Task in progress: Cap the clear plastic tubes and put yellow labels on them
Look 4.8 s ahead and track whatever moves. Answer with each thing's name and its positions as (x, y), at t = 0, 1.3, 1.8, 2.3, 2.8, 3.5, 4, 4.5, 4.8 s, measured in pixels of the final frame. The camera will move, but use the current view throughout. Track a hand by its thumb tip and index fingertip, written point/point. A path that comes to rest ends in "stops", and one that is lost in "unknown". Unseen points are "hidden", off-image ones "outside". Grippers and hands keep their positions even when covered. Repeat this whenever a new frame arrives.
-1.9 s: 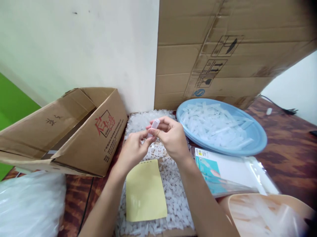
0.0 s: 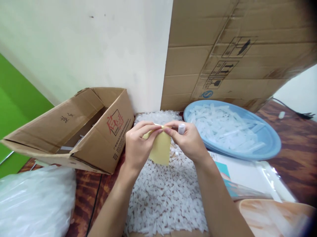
yellow label sheet: (159, 147) (158, 140) (156, 139) (155, 139) (154, 133) (153, 146) (153, 183) stops
clear plastic tube: (181, 129) (171, 132) (169, 135) (169, 135) (172, 134) (189, 128) hidden hidden hidden
left hand: (161, 128)/(163, 127) (165, 131)/(165, 135) (167, 132)/(166, 137) (166, 130)/(163, 124) (168, 129)/(160, 122) (156, 129)/(152, 136) (162, 161)/(162, 159) (159, 153)/(155, 154) (158, 138)/(159, 140)
right hand: (162, 127)/(161, 131) (161, 129)/(157, 133) (164, 132)/(158, 136) (164, 132)/(156, 136) (166, 130)/(156, 133) (168, 123)/(167, 121) (280, 176)/(273, 179) (200, 125)/(203, 121) (197, 121)/(199, 120)

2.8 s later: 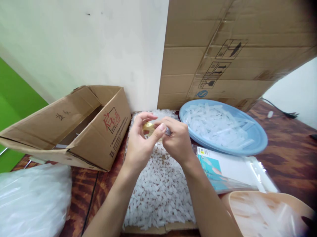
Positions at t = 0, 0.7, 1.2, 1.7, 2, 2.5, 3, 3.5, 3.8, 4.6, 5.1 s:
yellow label sheet: (150, 130) (149, 142) (148, 179) stops
clear plastic tube: (167, 130) (182, 124) hidden hidden hidden hidden hidden hidden hidden hidden hidden
clear plastic tube: hidden hidden hidden hidden (199, 120) (152, 128) (152, 128) (158, 129) (171, 130) (173, 131) (159, 132)
left hand: (163, 126)/(155, 119) (151, 125)/(148, 132) (158, 158)/(157, 156) (155, 151)/(151, 152) (154, 136)/(155, 137) (143, 122)/(144, 125) (145, 123)/(146, 127) (151, 124)/(153, 127) (155, 146)/(162, 144) (157, 146)/(159, 147) (146, 123)/(144, 120)
right hand: (161, 127)/(152, 130) (163, 120)/(162, 118) (264, 169)/(258, 172) (195, 123)/(198, 120) (191, 119)/(193, 118) (151, 128)/(150, 130) (152, 130)/(149, 131) (156, 128)/(155, 130) (167, 130)/(167, 129) (173, 132)/(170, 130) (164, 132)/(163, 130)

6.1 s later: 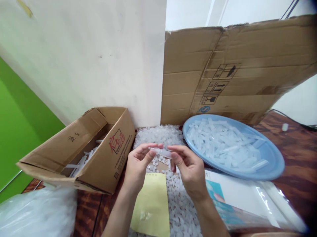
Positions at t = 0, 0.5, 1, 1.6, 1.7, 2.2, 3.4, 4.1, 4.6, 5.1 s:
yellow label sheet: (151, 204) (151, 204) (151, 204) (151, 204) (151, 204) (151, 204) (157, 171) (160, 170) (160, 174) (158, 176)
clear plastic tube: (164, 153) (156, 156) (153, 157) (153, 165) (151, 166) (170, 153) (175, 158) stops
left hand: (155, 149)/(157, 145) (129, 142)/(133, 138) (125, 141)/(131, 140) (127, 142)/(135, 144) (124, 141)/(135, 145) (158, 152)/(155, 147) (162, 163)/(159, 155) (159, 157)/(161, 160) (157, 158)/(159, 162) (156, 157)/(157, 162)
right hand: (171, 151)/(167, 148) (159, 160)/(157, 157) (155, 160)/(156, 151) (151, 166)/(147, 163) (148, 168)/(145, 166) (166, 151)/(168, 150) (162, 158)/(161, 163) (162, 158)/(160, 161) (161, 158)/(159, 162) (159, 159)/(158, 162)

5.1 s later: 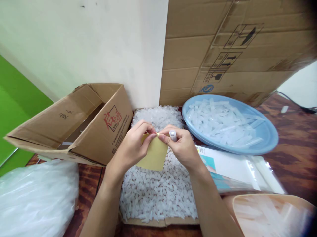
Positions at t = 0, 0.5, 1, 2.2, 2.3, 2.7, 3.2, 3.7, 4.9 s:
yellow label sheet: (154, 152) (153, 152) (147, 162) (154, 149) (154, 150) (153, 149) (147, 155) (142, 169) (142, 172)
clear plastic tube: (173, 135) (172, 136) (171, 134) (164, 138) (164, 138) (164, 138) (167, 135) (168, 128) (158, 154)
left hand: (153, 133)/(154, 137) (153, 134)/(153, 138) (152, 132)/(151, 137) (160, 133)/(159, 137) (160, 133)/(160, 137) (159, 134)/(158, 137) (163, 136)/(166, 131) (155, 144)/(151, 146) (157, 143)/(157, 145)
right hand: (156, 134)/(154, 138) (156, 135)/(154, 139) (156, 133)/(155, 139) (157, 135)/(158, 144) (157, 135)/(158, 144) (157, 136)/(159, 144) (153, 135)/(157, 143) (164, 126)/(169, 123) (155, 156)/(166, 140)

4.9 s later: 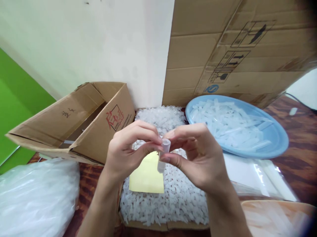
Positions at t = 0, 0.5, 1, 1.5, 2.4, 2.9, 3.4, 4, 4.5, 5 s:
clear plastic tube: (163, 155) (163, 171) (162, 178) (165, 178) (165, 178) (165, 178) (167, 178) (168, 181) (167, 196) outside
left hand: (162, 144)/(163, 145) (163, 159)/(164, 160) (159, 162)/(167, 173) (165, 163)/(167, 167) (167, 162)/(165, 168) (165, 161)/(165, 166) (167, 162)/(167, 168) (168, 164)/(167, 166) (167, 175)/(161, 172) (158, 171)/(157, 165)
right hand: (160, 157)/(173, 141) (158, 178)/(167, 169) (157, 184)/(166, 174) (159, 181)/(168, 168) (159, 180)/(170, 172) (159, 180)/(171, 169) (163, 180)/(175, 173) (160, 188)/(173, 171) (153, 201)/(173, 173) outside

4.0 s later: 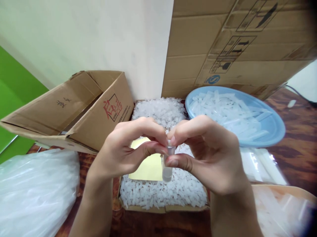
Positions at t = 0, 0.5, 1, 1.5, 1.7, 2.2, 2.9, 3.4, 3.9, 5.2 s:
clear plastic tube: (168, 162) (167, 175) outside hidden hidden hidden hidden hidden hidden hidden
clear plastic tube: hidden hidden hidden hidden hidden hidden (176, 164) (209, 177) (209, 187) hidden
left hand: (168, 147)/(167, 148) (166, 155)/(161, 152) (157, 157)/(156, 152) (151, 143)/(148, 141) (145, 135)/(150, 133) (146, 138)/(150, 139) (163, 135)/(158, 125) (231, 176)/(205, 154) (173, 139)/(170, 142) (155, 177)/(161, 173)
right hand: (160, 168)/(173, 152) (152, 181)/(173, 152) outside (285, 137)/(278, 142) (250, 120)/(246, 121) (209, 121)/(213, 118) (169, 160)/(169, 143) (211, 173)/(195, 160) (210, 170)/(195, 165) (177, 170)/(171, 175)

